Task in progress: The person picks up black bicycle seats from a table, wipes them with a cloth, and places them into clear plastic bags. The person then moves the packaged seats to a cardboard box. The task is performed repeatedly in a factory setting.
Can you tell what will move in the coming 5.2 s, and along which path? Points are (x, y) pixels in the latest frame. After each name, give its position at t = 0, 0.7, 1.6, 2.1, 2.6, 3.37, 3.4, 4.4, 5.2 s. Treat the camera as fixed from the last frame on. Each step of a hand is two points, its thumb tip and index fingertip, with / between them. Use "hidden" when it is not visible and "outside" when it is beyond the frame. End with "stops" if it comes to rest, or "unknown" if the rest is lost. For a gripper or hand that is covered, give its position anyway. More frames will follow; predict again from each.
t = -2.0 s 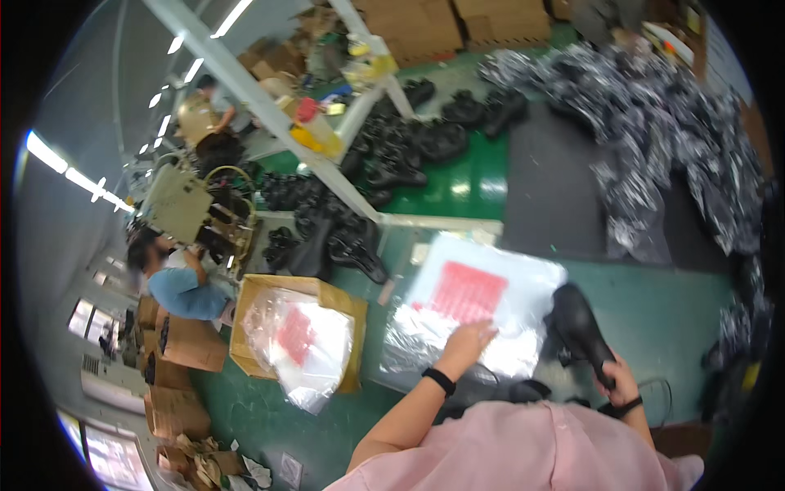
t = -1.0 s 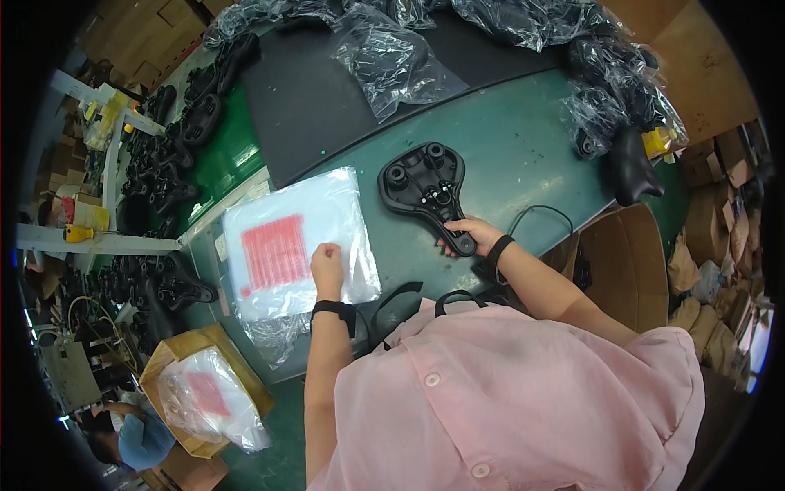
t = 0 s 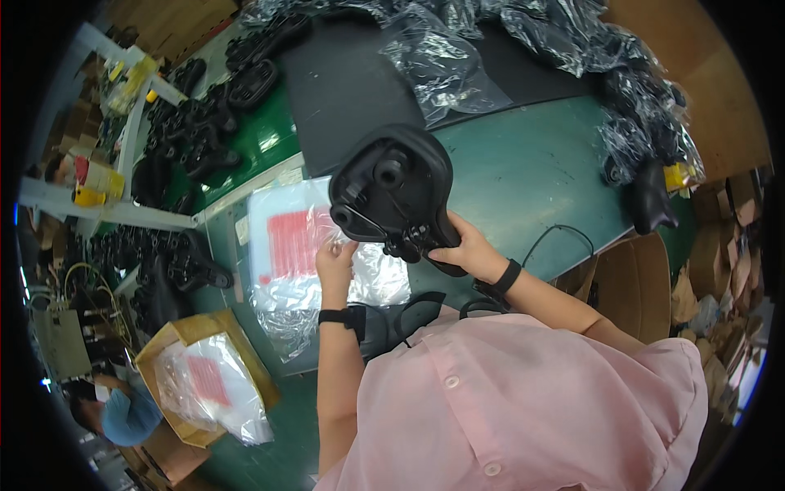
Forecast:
black bicycle seat: (395, 196) (374, 184) (362, 180) hidden hidden hidden hidden hidden hidden
clear plastic bag: (343, 255) (337, 261) (373, 192) hidden hidden hidden hidden hidden hidden
black bicycle seat: (208, 156) (208, 156) (208, 156) (208, 156) (203, 129) (467, 180) (472, 182) (322, 217) (330, 276)
left hand: (352, 244)/(348, 243) (294, 268)/(304, 268) (475, 304)/(485, 276) (367, 258)/(358, 236) (363, 258)/(366, 238) (372, 245)/(349, 230) (395, 249)/(366, 228) (350, 259)/(345, 263) (295, 265)/(301, 261)
right hand: (431, 255)/(428, 215) (398, 230)/(399, 203) (394, 223)/(396, 215) (336, 57)/(338, 50) (259, 168)/(265, 154) (491, 233)/(501, 204) (496, 232)/(513, 198) (356, 246)/(350, 228) (387, 268)/(374, 245)

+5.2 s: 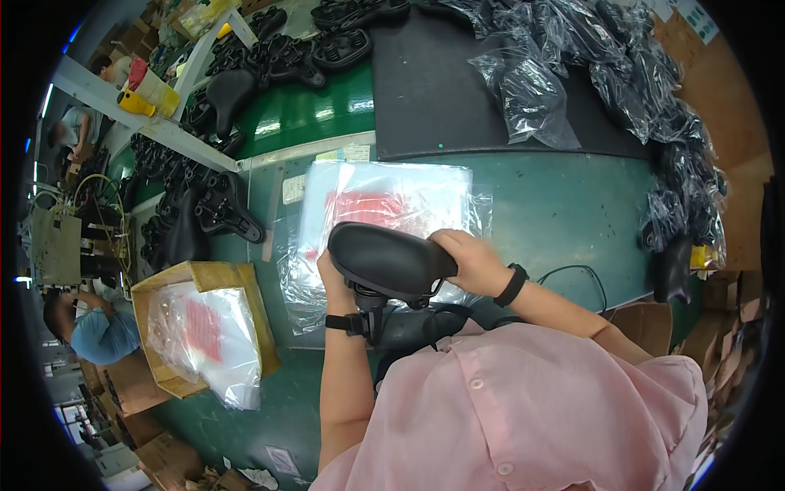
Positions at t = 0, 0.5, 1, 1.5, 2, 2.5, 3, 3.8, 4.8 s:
black bicycle seat: (390, 260) (408, 232) (421, 219) (415, 169) (591, 62) (617, 143) stops
clear plastic bag: (390, 233) (380, 223) (401, 202) (431, 189) (589, 62) (623, 135) stops
black bicycle seat: (228, 210) (228, 210) (228, 210) (228, 210) (218, 218) (398, 192) (563, 232) (551, 236) (454, 206)
clear plastic bag: hidden hidden hidden hidden (420, 217) (420, 217) (420, 217) (401, 224) (405, 254)
left hand: (341, 239)/(347, 237) (434, 287)/(435, 280) (451, 262)/(454, 250) (440, 252)/(445, 233) (248, 229)/(232, 244) (410, 271)/(377, 244) (420, 243)/(400, 212) (402, 238)/(401, 241) (399, 247)/(393, 252)
right hand: (440, 268)/(436, 243) (438, 274)/(441, 248) (456, 257)/(459, 231) (443, 204)/(453, 186) (582, 65)/(579, 73) (387, 254)/(385, 227) (553, 278)/(545, 250) (550, 276)/(568, 227) (461, 251)/(454, 223)

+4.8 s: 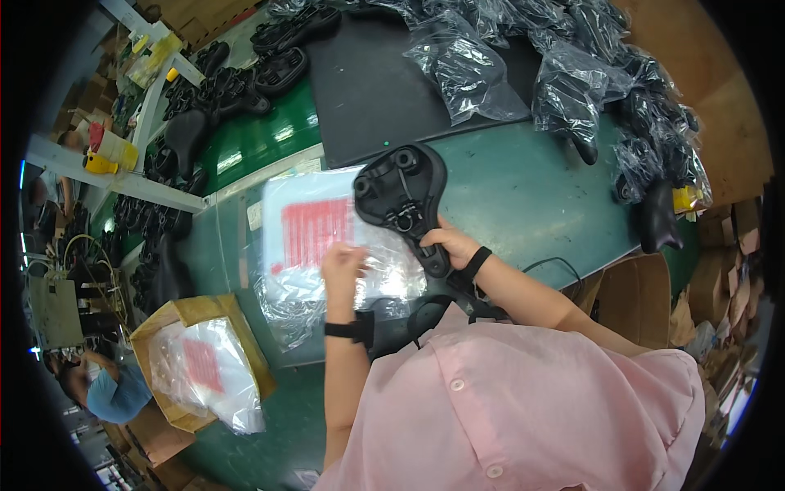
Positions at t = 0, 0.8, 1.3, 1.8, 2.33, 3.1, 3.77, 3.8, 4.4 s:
black bicycle seat: (568, 101) (568, 101) (568, 101) (568, 101) (568, 101) (529, 133) (555, 70) (571, 42) hidden
clear plastic bag: (573, 90) (573, 90) (573, 90) (573, 90) (573, 90) (532, 118) (541, 94) (557, 69) hidden
black bicycle seat: (405, 199) (364, 253) (354, 258) (394, 206) (522, 52) (575, 40) hidden hidden hidden
clear plastic bag: (362, 255) (351, 268) (302, 299) (401, 212) (513, 68) (579, 43) hidden hidden hidden
left hand: (362, 249)/(358, 255) (311, 282)/(305, 277) (382, 304)/(377, 293) (466, 312)/(467, 302) (516, 282)/(527, 274) (529, 165)/(513, 120) (550, 219)/(560, 208) (544, 219)/(556, 207) (244, 188)/(237, 189)
right hand: (425, 242)/(414, 215) (416, 271)/(392, 242) (420, 273)/(407, 250) (420, 252)/(417, 245) (519, 90)/(521, 85) (540, 186)/(554, 151) (574, 101)/(568, 97) (583, 84)/(575, 81) (391, 133)/(387, 133)

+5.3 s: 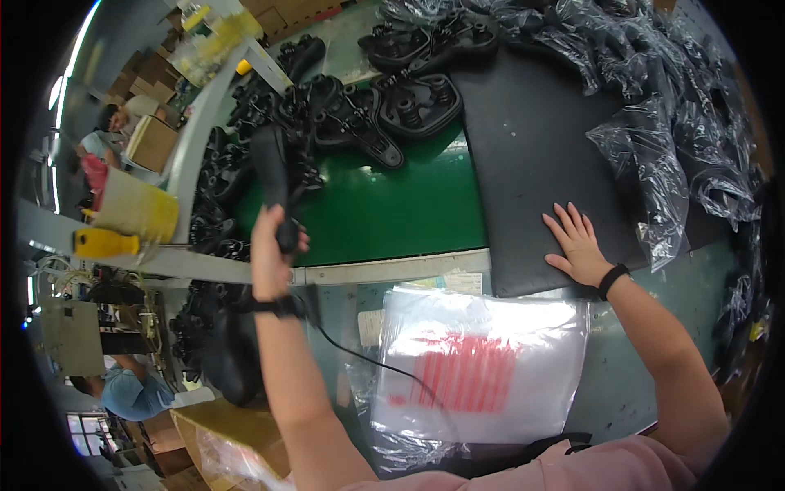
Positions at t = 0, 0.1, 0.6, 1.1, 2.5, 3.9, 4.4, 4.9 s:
black bicycle seat: (280, 176) (313, 202) (628, 369) (607, 457) (640, 362) (507, 399) (570, 304) hidden
clear plastic bag: (481, 368) (481, 368) (481, 368) (481, 368) (505, 368) (517, 426) (593, 337) hidden
left hand: (279, 207)/(284, 206) (307, 258)/(326, 244) (566, 446)/(562, 411) (496, 428)/(536, 396) (519, 376)/(516, 380) (520, 464)/(535, 451) (637, 456)/(649, 443) (443, 386)/(439, 373)
right hand: (549, 260)/(548, 218) (548, 258)/(548, 216) (618, 443)/(602, 413) (615, 449)/(631, 425) (633, 395)/(627, 371) (546, 415)/(537, 385) (582, 359)/(575, 332) (617, 69)/(605, 60)

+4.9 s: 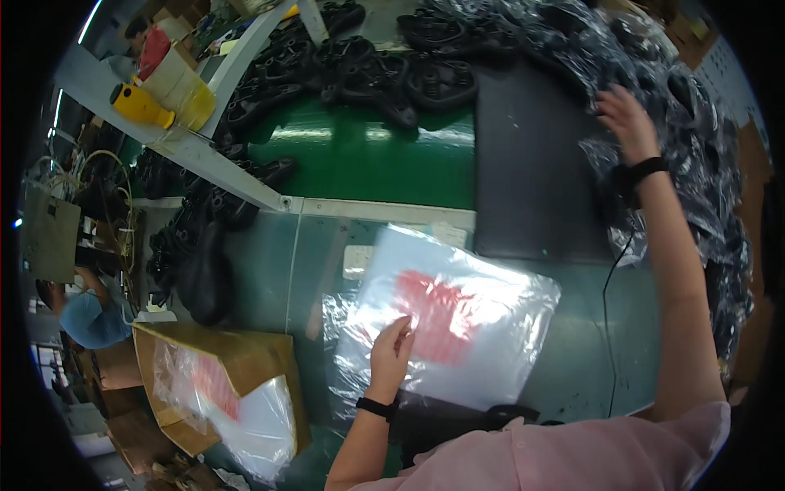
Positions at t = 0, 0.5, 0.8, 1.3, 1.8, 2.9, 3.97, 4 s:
black bicycle seat: (251, 184) (247, 181) (246, 148) (445, 167) (590, 344) (577, 366) (596, 360) (596, 360)
left hand: (412, 336)/(411, 323) (406, 346)/(405, 335) (403, 344)/(404, 334) (444, 343)/(440, 310) (459, 328)/(449, 303) (547, 362)/(540, 367) (488, 337)/(479, 346) (486, 335)/(477, 346)
right hand: (618, 93)/(611, 85) (288, 182)/(260, 170) (281, 143)/(279, 135) (513, 220)/(471, 238) (590, 390)/(599, 352) (574, 354)/(575, 367) (580, 379)/(571, 369) (580, 381)/(573, 369)

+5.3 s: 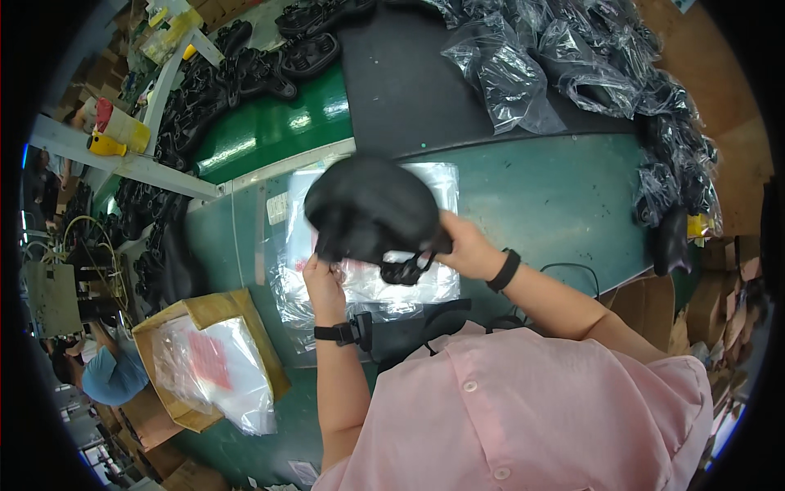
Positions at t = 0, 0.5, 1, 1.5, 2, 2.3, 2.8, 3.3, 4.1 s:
black bicycle seat: (374, 218) (383, 237) (408, 191) hidden hidden hidden hidden hidden hidden
clear plastic bag: (368, 252) (352, 222) (408, 205) hidden hidden hidden hidden hidden hidden
black bicycle seat: (180, 264) (180, 264) (180, 264) (175, 283) (189, 236) (339, 234) (525, 256) (501, 264) (489, 220)
left hand: (326, 250)/(334, 246) (345, 277)/(350, 267) (494, 277)/(503, 258) (190, 246)/(165, 242) (181, 221)/(161, 235) (417, 279)/(433, 249) (515, 263)/(423, 151) (477, 256)/(435, 178) (372, 212)/(366, 190)
right hand: (428, 255)/(424, 216) (417, 272)/(411, 252) (443, 228)/(442, 191) (519, 74)/(510, 73) (362, 230)/(355, 236) (410, 214)/(370, 241) (533, 244)/(492, 264) (522, 240)/(480, 274) (533, 257)/(512, 214)

